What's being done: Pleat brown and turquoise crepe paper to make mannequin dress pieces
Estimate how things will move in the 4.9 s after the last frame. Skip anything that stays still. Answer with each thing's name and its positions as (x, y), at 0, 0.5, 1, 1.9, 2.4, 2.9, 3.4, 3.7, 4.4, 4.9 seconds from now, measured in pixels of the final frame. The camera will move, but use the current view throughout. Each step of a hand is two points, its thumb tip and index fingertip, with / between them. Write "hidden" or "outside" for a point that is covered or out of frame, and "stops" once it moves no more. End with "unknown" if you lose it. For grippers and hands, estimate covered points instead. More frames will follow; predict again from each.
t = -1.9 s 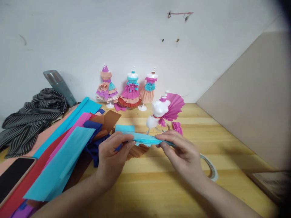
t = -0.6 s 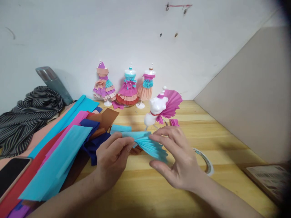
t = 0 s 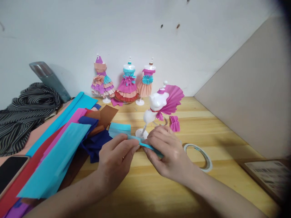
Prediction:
pleated turquoise crepe paper strip: (142, 144) (144, 140) (147, 138) (147, 138) (146, 138) (147, 137) (148, 137) (147, 136) (146, 135) (147, 138)
left hand: (136, 143)/(139, 146) (132, 139)/(134, 141) (130, 143)/(134, 144) (133, 142)/(132, 143) (134, 142)/(131, 142) (133, 140)/(131, 137) (133, 141)/(133, 139) (132, 142)/(134, 136) (132, 143)/(134, 145) (134, 142)/(134, 143)
right hand: (147, 146)/(145, 149) (156, 142)/(154, 146) (160, 138)/(161, 141) (162, 142)/(166, 145) (158, 140)/(164, 144) (160, 141)/(163, 146) (162, 141)/(168, 146) (163, 140)/(162, 138) (160, 137)/(159, 137) (160, 139)/(162, 142)

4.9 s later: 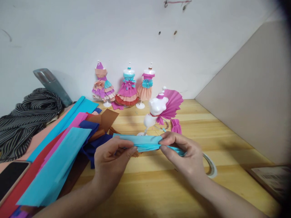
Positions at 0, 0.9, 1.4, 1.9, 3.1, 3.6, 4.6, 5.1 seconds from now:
left hand: (135, 147)/(134, 149) (132, 146)/(130, 142) (130, 144)/(130, 142) (133, 143)/(130, 144) (134, 144)/(132, 139) (132, 142)/(130, 137) (134, 143)/(129, 146) (135, 144)/(130, 147)
right hand: (161, 145)/(163, 148) (161, 144)/(162, 147) (160, 142)/(156, 138) (158, 141)/(158, 143) (158, 142)/(159, 146) (158, 141)/(153, 137) (159, 140)/(158, 142) (160, 143)/(159, 144)

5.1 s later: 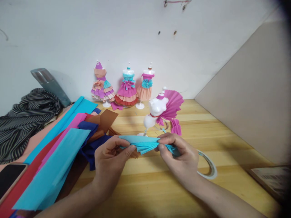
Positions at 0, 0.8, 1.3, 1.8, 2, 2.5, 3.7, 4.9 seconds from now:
pleated turquoise crepe paper strip: (146, 144) (144, 143) (144, 144) (144, 144) (145, 145) (143, 142) (143, 153) (144, 158)
left hand: (135, 146)/(130, 148) (131, 145)/(132, 140) (130, 143)/(131, 145) (130, 144)/(130, 145) (132, 145)/(132, 146) (137, 150)/(129, 131) (143, 154)/(128, 158) (145, 155)/(133, 163)
right hand: (160, 144)/(159, 146) (158, 143)/(152, 140) (157, 142)/(153, 143) (157, 145)/(153, 146) (158, 144)/(156, 149) (160, 144)/(157, 147) (152, 153)/(149, 158) (149, 158)/(143, 158)

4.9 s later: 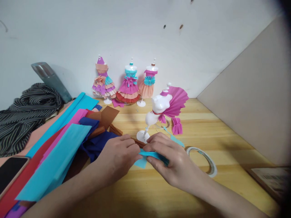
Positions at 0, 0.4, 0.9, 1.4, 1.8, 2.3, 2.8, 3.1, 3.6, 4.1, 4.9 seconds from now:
pleated turquoise crepe paper strip: (145, 154) (145, 156) (145, 144) (146, 155) (146, 153) (146, 152) (146, 145) stops
left hand: (146, 152)/(134, 159) (145, 152)/(135, 159) (127, 138)/(127, 120) (147, 152)/(145, 153) (142, 149)/(140, 156) (142, 148)/(141, 154) (135, 141)/(136, 141) (133, 142)/(134, 127) (138, 150)/(132, 128) (140, 150)/(136, 138) (144, 152)/(140, 143)
right hand: (150, 155)/(144, 154) (149, 154)/(147, 158) (157, 139)/(158, 147) (151, 154)/(148, 158) (152, 151)/(147, 153) (154, 149)/(152, 153) (158, 145)/(157, 149) (158, 146)/(160, 152) (157, 147)/(161, 153) (152, 145)/(156, 148) (153, 148)/(155, 152)

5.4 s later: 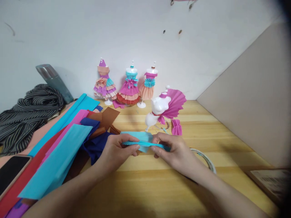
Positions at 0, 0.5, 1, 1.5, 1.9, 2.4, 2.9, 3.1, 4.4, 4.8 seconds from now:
pleated turquoise crepe paper strip: (145, 143) (146, 142) (146, 140) (147, 140) (147, 140) (147, 140) (146, 138) (144, 139) (146, 139) (145, 136)
left hand: (141, 147)/(139, 145) (142, 142)/(139, 143) (141, 143)/(135, 142) (139, 144)/(133, 145) (139, 143)/(130, 146) (136, 143)/(131, 144) (133, 140)/(135, 139) (131, 139)/(133, 139) (135, 142)/(131, 147) (133, 140)/(134, 137)
right hand: (152, 146)/(155, 150) (152, 143)/(155, 148) (155, 142)/(156, 145) (156, 142)/(159, 145) (157, 141)/(160, 145) (157, 142)/(161, 147) (157, 139)/(154, 132) (156, 138)/(152, 136) (159, 140)/(161, 143) (157, 138)/(156, 134)

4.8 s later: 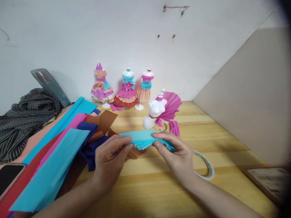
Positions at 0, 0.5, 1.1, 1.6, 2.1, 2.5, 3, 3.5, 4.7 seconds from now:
left hand: (130, 145)/(132, 141) (129, 143)/(132, 143) (135, 144)/(131, 146) (136, 146)/(133, 148) (133, 146)/(132, 141) (130, 144)/(133, 140) (132, 146)/(134, 147) (134, 146)/(133, 147) (129, 143)/(131, 141)
right hand: (155, 142)/(154, 138) (154, 141)/(150, 139) (156, 143)/(156, 146) (157, 144)/(157, 148) (156, 143)/(152, 138) (154, 141)/(149, 136) (154, 142)/(151, 141) (156, 144)/(155, 146) (153, 144)/(152, 145)

